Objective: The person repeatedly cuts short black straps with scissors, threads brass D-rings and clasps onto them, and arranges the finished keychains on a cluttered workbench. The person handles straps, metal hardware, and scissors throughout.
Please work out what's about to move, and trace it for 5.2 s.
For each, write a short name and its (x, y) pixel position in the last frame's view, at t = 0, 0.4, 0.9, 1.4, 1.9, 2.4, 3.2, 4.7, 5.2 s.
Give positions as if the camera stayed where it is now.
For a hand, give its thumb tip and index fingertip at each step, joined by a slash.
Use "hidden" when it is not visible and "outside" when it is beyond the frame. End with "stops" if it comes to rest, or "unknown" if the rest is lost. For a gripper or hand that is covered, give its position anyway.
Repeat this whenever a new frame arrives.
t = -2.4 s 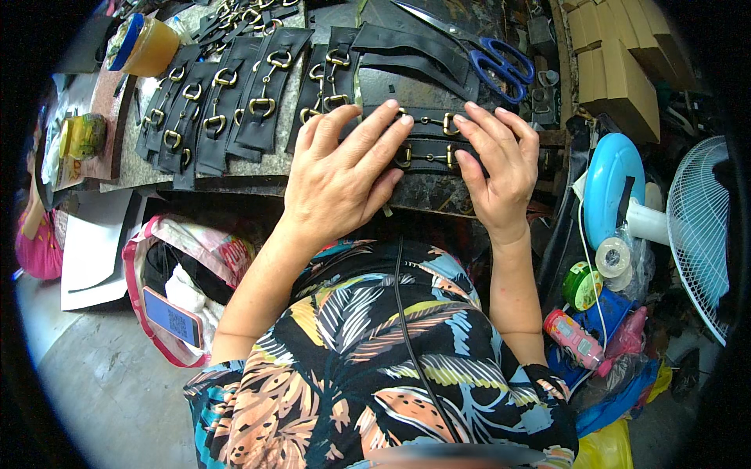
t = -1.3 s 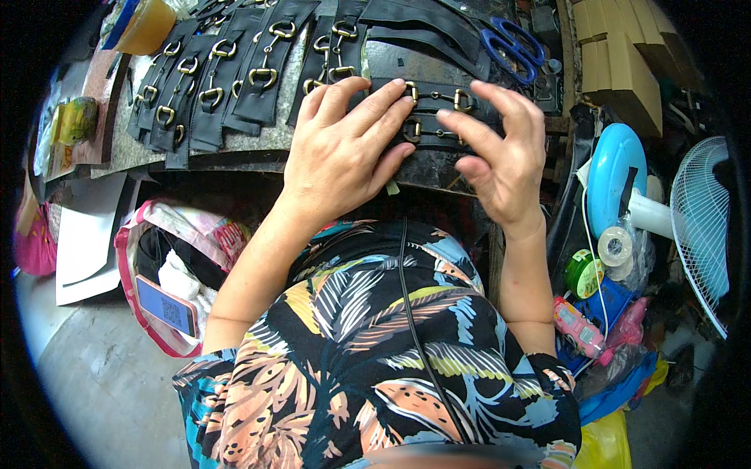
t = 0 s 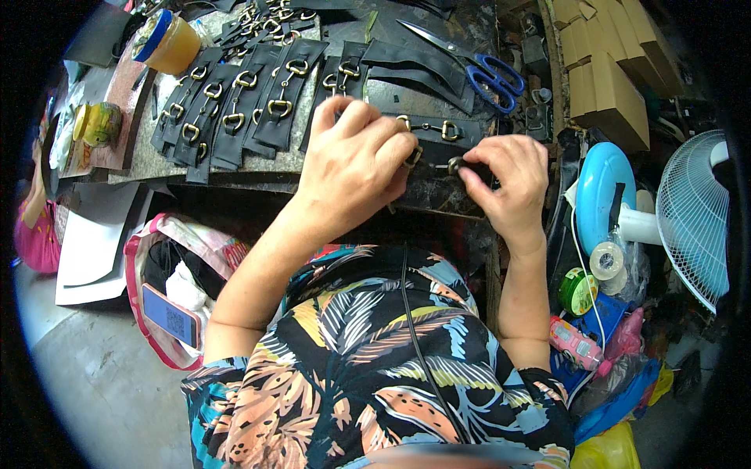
black strap with brass horsebit buckle: (437, 164) (446, 127) (460, 146) (273, 81) (269, 85) (245, 88) stops
plain black leather strap: (417, 59) (417, 59) (417, 59) (417, 59) (412, 56) (408, 54) (430, 115) (421, 93) (421, 93)
plain black leather strap: (419, 79) (419, 79) (419, 79) (419, 79) (411, 77) (406, 76) (423, 134) stops
left hand: (395, 165)/(406, 146) (419, 141)/(432, 119) (430, 160)/(442, 135) (259, 88)/(268, 59) (269, 93)/(260, 85) (392, 139)/(392, 127) (398, 148)/(406, 125) (407, 170)/(414, 144) (404, 170)/(412, 145)
right hand: (466, 172)/(475, 159) (457, 135)/(457, 109) (459, 157)/(466, 139) (306, 78)/(296, 66) (362, 65)/(355, 55) (431, 85)/(435, 60) (487, 132)/(495, 115) (454, 141)/(454, 127) (470, 142)/(472, 126)

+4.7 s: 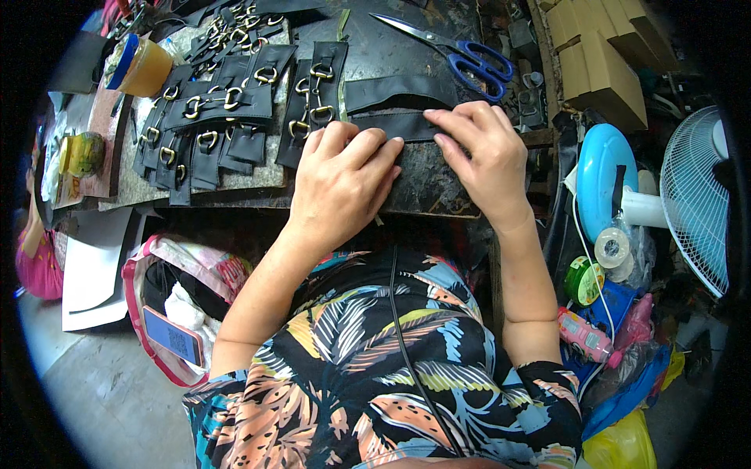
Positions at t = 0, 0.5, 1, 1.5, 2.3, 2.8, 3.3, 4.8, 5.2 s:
blue-handled scissors: (455, 52) (455, 52) (455, 52) (455, 52) (532, 124) (461, 207) (456, 207) (535, 120) (486, 143)
plain black leather strap: (401, 88) (401, 88) (401, 88) (397, 86) (387, 89) (390, 103) (390, 100) (422, 156) (394, 138)
left hand: (392, 170)/(396, 142) (389, 171)/(394, 144) (379, 178)/(385, 154) (367, 100)/(368, 68) (374, 91)/(381, 71) (391, 109)/(390, 75) (385, 100)/(386, 72) (427, 177)/(427, 139) (403, 146)/(409, 135)
right hand: (439, 136)/(437, 121) (456, 136)/(456, 118) (445, 136)/(444, 127) (420, 76)/(422, 59) (519, 177)/(517, 151) (494, 250)/(465, 240) (465, 249)/(461, 236) (468, 163)/(490, 128) (451, 206)/(473, 172)

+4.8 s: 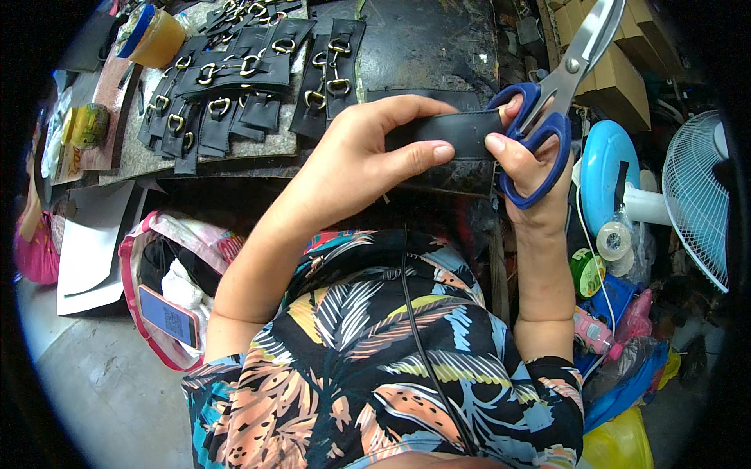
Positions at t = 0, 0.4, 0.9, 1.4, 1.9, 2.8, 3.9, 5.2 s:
blue-handled scissors: (554, 96) (505, 119) (533, 137) (522, 100) (540, 106) (478, 197) (473, 192) (484, 187)
plain black leather strap: (437, 132) (410, 113) (418, 94) (452, 143) (456, 141) (380, 116) (374, 120) (374, 119)
left hand: (442, 153)/(441, 117) (419, 120)/(425, 110) (385, 110)/(396, 94) (433, 163)/(437, 138) (449, 186)/(454, 165) (386, 103)/(389, 101) (390, 96)/(393, 90) (385, 87)/(393, 85)
right hand: (483, 141)/(505, 109) (464, 184)/(486, 152) (540, 208)/(505, 160) (458, 152)/(474, 119) (486, 147)/(496, 117) (489, 252)/(486, 234) (499, 241)/(483, 228) (479, 226)/(495, 215)

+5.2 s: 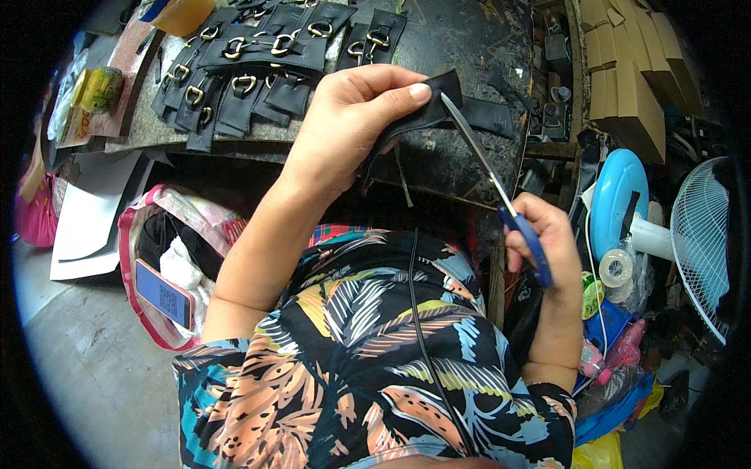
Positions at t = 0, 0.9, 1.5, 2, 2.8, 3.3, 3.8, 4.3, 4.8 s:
blue-handled scissors: (506, 202) (509, 58) (509, 58) (505, 57) (519, 219) (504, 234) (501, 234) (494, 236) (501, 234)
plain black leather strap: (408, 118) (448, 185) (474, 148) (445, 68) (446, 62) stops
plain black leather strap: (476, 115) (476, 115) (476, 115) (476, 115) (454, 122) stops
left hand: (425, 87)/(432, 86) (418, 181)/(438, 165) (456, 142)/(469, 121) (406, 87)/(401, 72) (448, 107)/(452, 94) (450, 111)/(453, 98) (450, 108)/(452, 93) (457, 118)/(457, 99) (445, 113)/(446, 97)
right hand: (493, 239)/(511, 229) (492, 136)/(496, 120) (495, 146)/(495, 132) (513, 84)/(527, 65) (539, 283)/(500, 247) (528, 279)/(491, 265) (519, 281)/(484, 262) (499, 280)/(477, 266) (495, 274)/(495, 263)

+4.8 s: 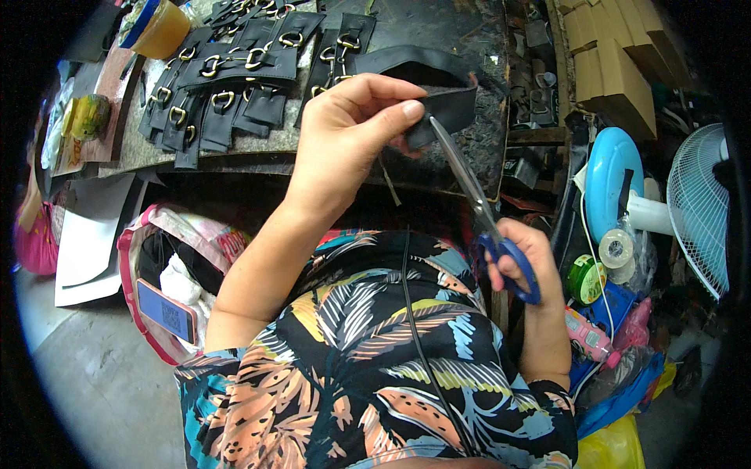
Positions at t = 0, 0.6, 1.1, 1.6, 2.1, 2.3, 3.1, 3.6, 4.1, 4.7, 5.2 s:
blue-handled scissors: (488, 223) (567, 110) (546, 126) (474, 211) (480, 205) (475, 204) (474, 210) (475, 208) (475, 206) (526, 88) (484, 51)
plain black leather strap: (427, 120) (448, 143) (433, 125) (404, 101) (412, 98) (411, 100) (397, 117) (400, 116) (398, 115) (402, 141) (431, 125)
left hand: (417, 107)/(418, 92) (389, 135)/(407, 92) (447, 140)/(447, 132) (411, 95)/(415, 94) (407, 110)/(402, 95) (412, 115)/(401, 99) (397, 90)/(410, 104) (404, 93)/(407, 104) (404, 89)/(416, 107) (391, 140)/(401, 121) (421, 144)/(426, 125)
right hand: (487, 265)/(487, 254) (506, 152)/(522, 115) (480, 184)/(504, 148) (495, 274)/(476, 244) (493, 263)/(479, 235) (475, 267)/(475, 234) (475, 264)/(475, 240) (481, 269)/(479, 245) (466, 256)/(477, 239) (522, 107)/(539, 110) (446, 133)/(436, 108)

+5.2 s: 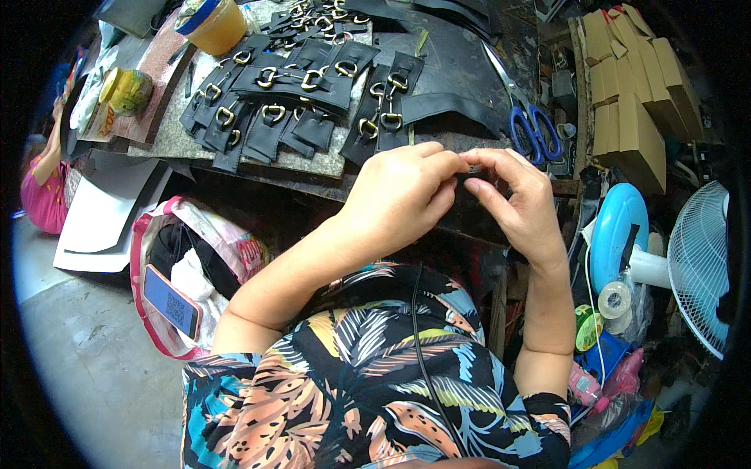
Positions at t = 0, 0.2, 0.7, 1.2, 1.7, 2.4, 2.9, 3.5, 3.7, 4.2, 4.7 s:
brass horsebit with black tabs: hidden hidden hidden (326, 20) outside (459, 170) (458, 170) (451, 167) (455, 168) stops
left hand: (451, 188)/(458, 171) (426, 174)/(438, 150) (428, 180)/(434, 168) (438, 185)/(436, 170) (440, 187)/(438, 169) (445, 193)/(449, 167) (418, 175)/(423, 155) (407, 183)/(407, 171) (408, 182)/(411, 170) (424, 181)/(419, 167) (431, 178)/(429, 163)
right hand: (474, 180)/(469, 156) (493, 165)/(491, 149) (479, 120)/(485, 104) (332, 22)/(322, 13) outside (516, 148)/(504, 151) (507, 165)/(515, 171) (474, 178)/(487, 159) (480, 179)/(491, 162) (467, 102)/(470, 90) (364, 37)/(374, 26)

